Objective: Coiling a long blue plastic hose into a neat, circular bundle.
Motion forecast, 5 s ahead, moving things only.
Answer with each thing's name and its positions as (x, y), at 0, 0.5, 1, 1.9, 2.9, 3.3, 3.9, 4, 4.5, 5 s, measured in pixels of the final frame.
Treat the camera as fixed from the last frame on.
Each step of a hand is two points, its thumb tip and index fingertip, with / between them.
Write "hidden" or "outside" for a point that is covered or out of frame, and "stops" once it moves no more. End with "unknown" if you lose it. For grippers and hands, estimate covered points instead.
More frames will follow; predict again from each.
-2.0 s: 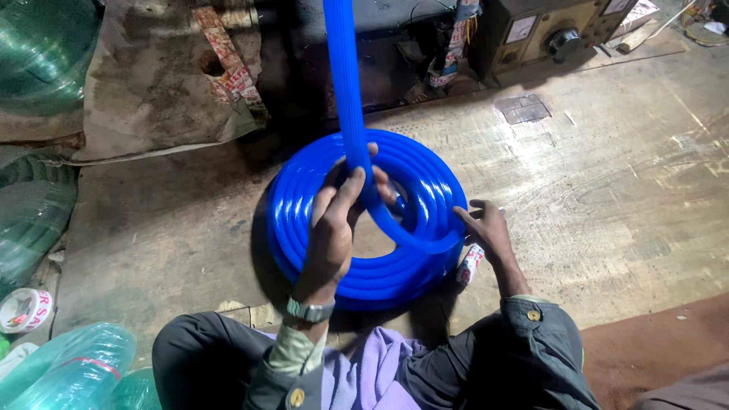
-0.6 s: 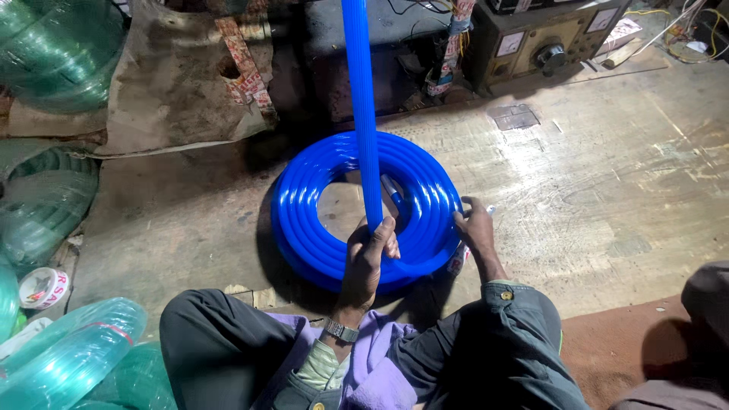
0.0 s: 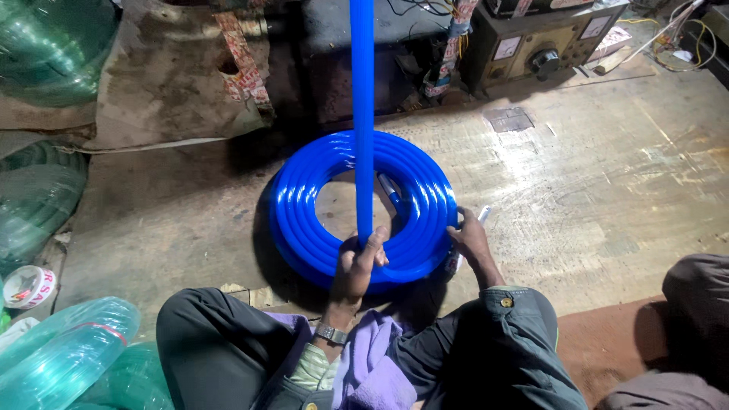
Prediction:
left hand: (382, 227)/(379, 257) (376, 242)/(364, 268) (357, 259)/(355, 272) (341, 267)/(343, 267) (325, 269)/(320, 264) (293, 226)/(285, 229) (272, 223)/(273, 221) (273, 223)/(274, 224) (264, 213)/(264, 200) (270, 215)/(269, 209)
right hand: (444, 230)/(453, 209) (440, 243)/(454, 216) (436, 250)/(456, 231) (418, 256)/(452, 235) (414, 261)/(450, 238) (431, 267)/(437, 247) (402, 290)/(396, 282) (403, 290)/(397, 282) (392, 292)/(386, 281) (375, 296)/(360, 285)

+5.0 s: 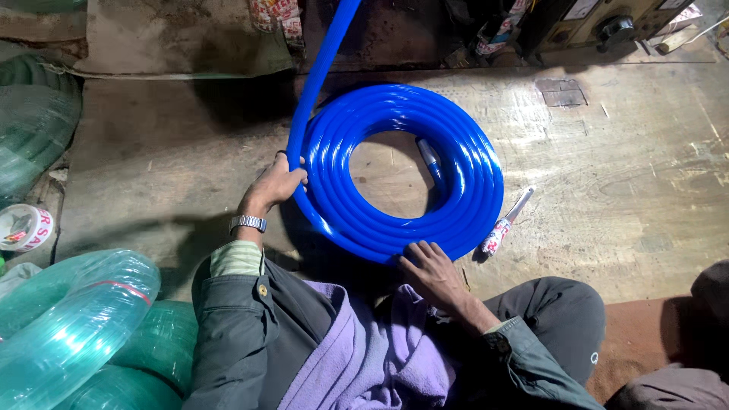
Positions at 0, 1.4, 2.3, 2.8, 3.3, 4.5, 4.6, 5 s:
left hand: (311, 175)/(305, 167) (307, 156)/(291, 150) (308, 149)/(296, 147) (305, 145)/(299, 142) (305, 151)/(311, 122) stops
right hand: (410, 270)/(396, 258) (364, 261)/(358, 253) (359, 254)/(359, 252) (398, 77)/(403, 65) outside (473, 39)/(474, 22) (466, 41)/(470, 29) (472, 52)/(471, 30)

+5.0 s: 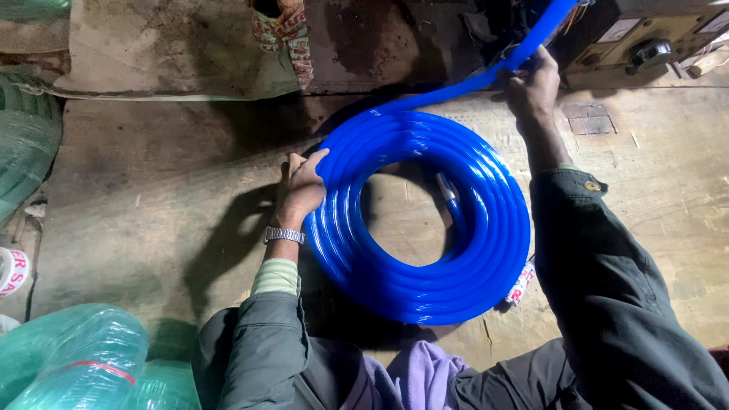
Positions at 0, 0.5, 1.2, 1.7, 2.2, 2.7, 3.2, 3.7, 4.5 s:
left hand: (310, 184)/(325, 148) (310, 178)/(324, 148) (297, 166)/(314, 147) (307, 173)/(320, 149) (310, 174)/(319, 150) (312, 172)/(322, 152) (311, 172)/(322, 151) (313, 178)/(319, 156) (309, 202)/(309, 178)
right hand: (504, 77)/(505, 55) (495, 95)/(499, 74) (509, 72)/(515, 65) (545, 75)/(554, 56) (539, 100)/(557, 82) (547, 114)/(574, 106) (534, 138)/(562, 130) (529, 159)/(551, 151) (544, 190)/(560, 162)

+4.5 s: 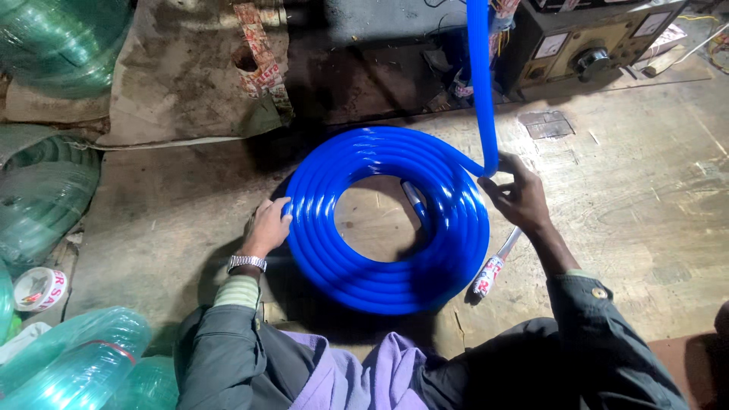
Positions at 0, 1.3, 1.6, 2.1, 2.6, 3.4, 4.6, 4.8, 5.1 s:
left hand: (291, 215)/(291, 196) (448, 57)/(449, 36) (412, 103)/(428, 81) (407, 150)/(431, 128) (415, 171)/(436, 166) (418, 199)/(430, 213) (406, 236)/(402, 237) (402, 243)/(401, 243) (395, 249)/(394, 248)
right hand: (477, 181)/(488, 156) (461, 216)/(466, 197) (483, 221)/(471, 198) (499, 185)/(498, 180) (508, 185)/(516, 176) (486, 210)/(492, 197) (479, 223)/(493, 202) stops

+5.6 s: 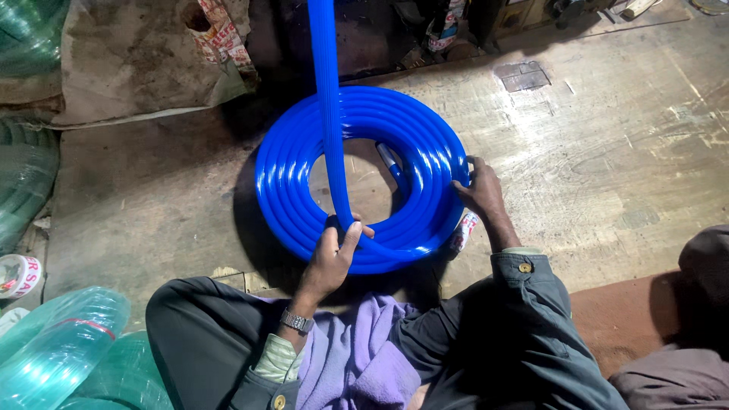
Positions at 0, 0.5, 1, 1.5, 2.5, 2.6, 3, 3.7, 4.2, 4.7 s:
left hand: (353, 221)/(357, 219) (349, 233)/(354, 232) (352, 235)/(355, 232) (334, 218)/(327, 213) (264, 198)/(280, 197) (268, 199)/(282, 202) (274, 202)/(270, 202) (268, 207)/(261, 208) (269, 209)/(257, 204) (267, 207)/(254, 201)
right hand: (451, 183)/(465, 158) (451, 182)/(466, 159) (425, 265)/(415, 243) (430, 263)/(423, 250) (428, 261)/(422, 250) (428, 262)/(423, 249) (419, 268)/(417, 254) (399, 281)/(396, 265) (381, 282)/(376, 270) (377, 277)/(372, 270)

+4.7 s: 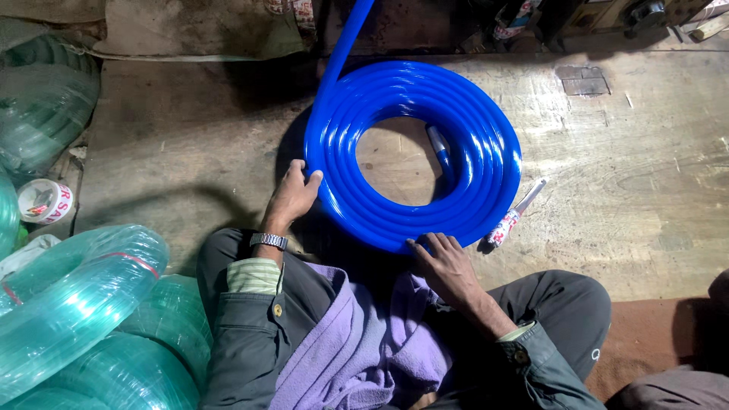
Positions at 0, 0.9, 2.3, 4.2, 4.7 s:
left hand: (319, 171)/(303, 164) (318, 165)/(292, 140) (317, 115)/(310, 102) (320, 124)/(326, 102) (313, 123)/(325, 102)
right hand: (419, 258)/(416, 251) (397, 258)/(396, 229) (353, 238)/(346, 217) outside outside

